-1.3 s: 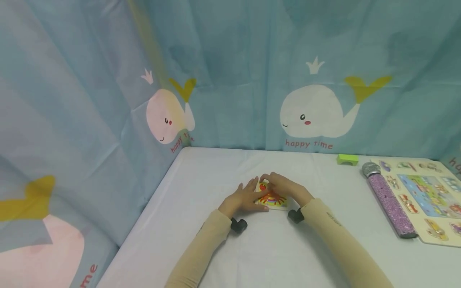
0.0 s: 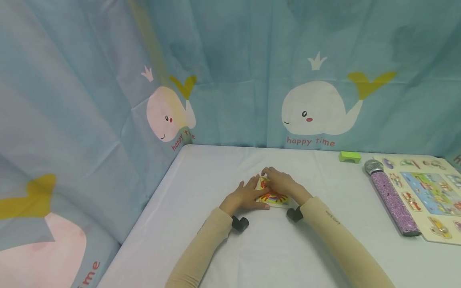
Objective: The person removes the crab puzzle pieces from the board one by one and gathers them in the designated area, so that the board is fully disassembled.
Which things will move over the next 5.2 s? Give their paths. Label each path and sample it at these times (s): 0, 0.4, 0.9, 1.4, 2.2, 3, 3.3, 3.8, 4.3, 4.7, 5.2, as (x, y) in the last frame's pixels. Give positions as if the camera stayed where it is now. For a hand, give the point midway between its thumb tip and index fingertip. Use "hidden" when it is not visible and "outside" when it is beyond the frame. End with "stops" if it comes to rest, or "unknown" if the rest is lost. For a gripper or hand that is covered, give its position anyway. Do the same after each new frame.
jigsaw piece with crab's left claw: (264, 183) (265, 183) (275, 173) (301, 181) stops
yellow jigsaw piece with crab's eyes: (274, 183) (274, 183) (274, 183) (274, 183) (274, 183) (274, 182) (273, 182) (273, 181) (274, 181) (273, 182) (283, 175)
right hand: (259, 181) (262, 183) (275, 171) (299, 177) (290, 178) (266, 185) (266, 186) (266, 183) (267, 184) (270, 181) (282, 174)

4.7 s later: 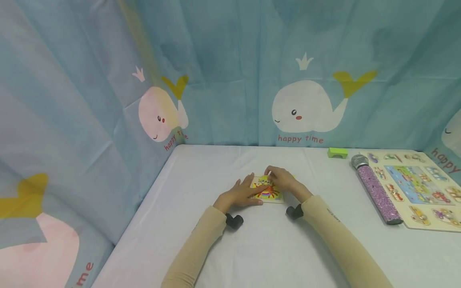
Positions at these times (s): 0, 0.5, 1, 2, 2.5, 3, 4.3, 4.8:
yellow jigsaw piece with crab's eyes: (265, 178) (275, 171) (304, 178) stops
jigsaw piece with crab's right claw: (275, 182) (275, 182) (275, 182) (275, 182) (275, 182) (275, 180) (312, 175) (321, 179)
right hand: (263, 178) (274, 171) (304, 174) (276, 179) (269, 185) (268, 184) (310, 169) (319, 175)

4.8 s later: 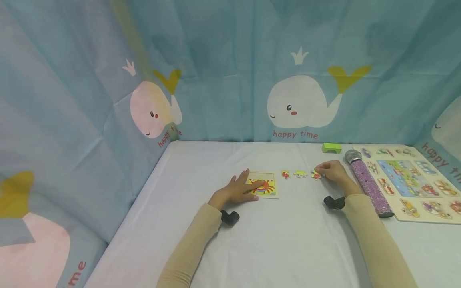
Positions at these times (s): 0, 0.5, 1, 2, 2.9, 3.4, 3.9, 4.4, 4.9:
jigsaw piece with crab's left legs: (253, 182) (253, 182) (253, 182) (252, 183) (254, 181) (281, 180) (287, 187) (287, 187) hidden
right hand: (314, 171) (309, 167) (261, 173) (251, 184) (253, 178) (278, 179) (287, 185) (286, 184) (261, 177)

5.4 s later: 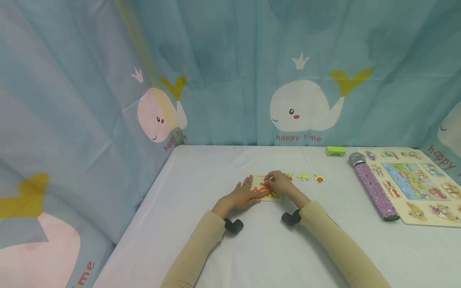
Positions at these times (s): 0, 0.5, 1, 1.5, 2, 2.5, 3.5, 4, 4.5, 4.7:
orange jigsaw piece with crab's body: (266, 186) (265, 186) (265, 185) (265, 181) (292, 179) (306, 190) stops
right hand: (261, 183) (260, 183) (260, 182) (262, 178) (292, 177) (305, 186) (284, 184) (268, 188) stops

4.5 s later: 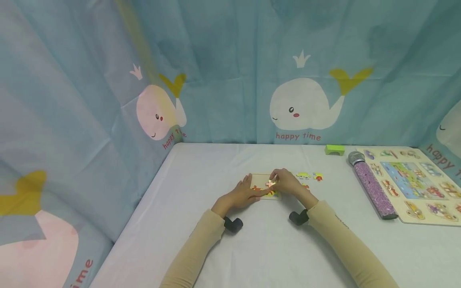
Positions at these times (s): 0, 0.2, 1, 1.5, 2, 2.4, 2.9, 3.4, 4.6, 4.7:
jigsaw piece with crab's right legs: (271, 184) (271, 184) (273, 185) (275, 178) (305, 182) (321, 189) (321, 190) hidden (322, 190) (322, 190)
right hand: (267, 186) (267, 186) (270, 182) (272, 176) (303, 179) (320, 186) (319, 187) (296, 181) (253, 190) (253, 189)

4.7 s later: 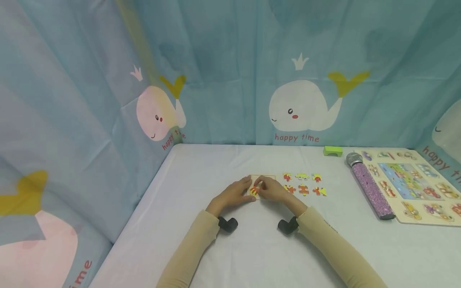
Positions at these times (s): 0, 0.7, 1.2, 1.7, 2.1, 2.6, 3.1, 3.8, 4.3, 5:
yellow corner jigsaw piece with leg tips: (254, 191) (255, 190) (264, 186) (287, 202) stops
right hand: (253, 190) (253, 190) (262, 187) (286, 200) (290, 202) (289, 203) (262, 188) (257, 194) stops

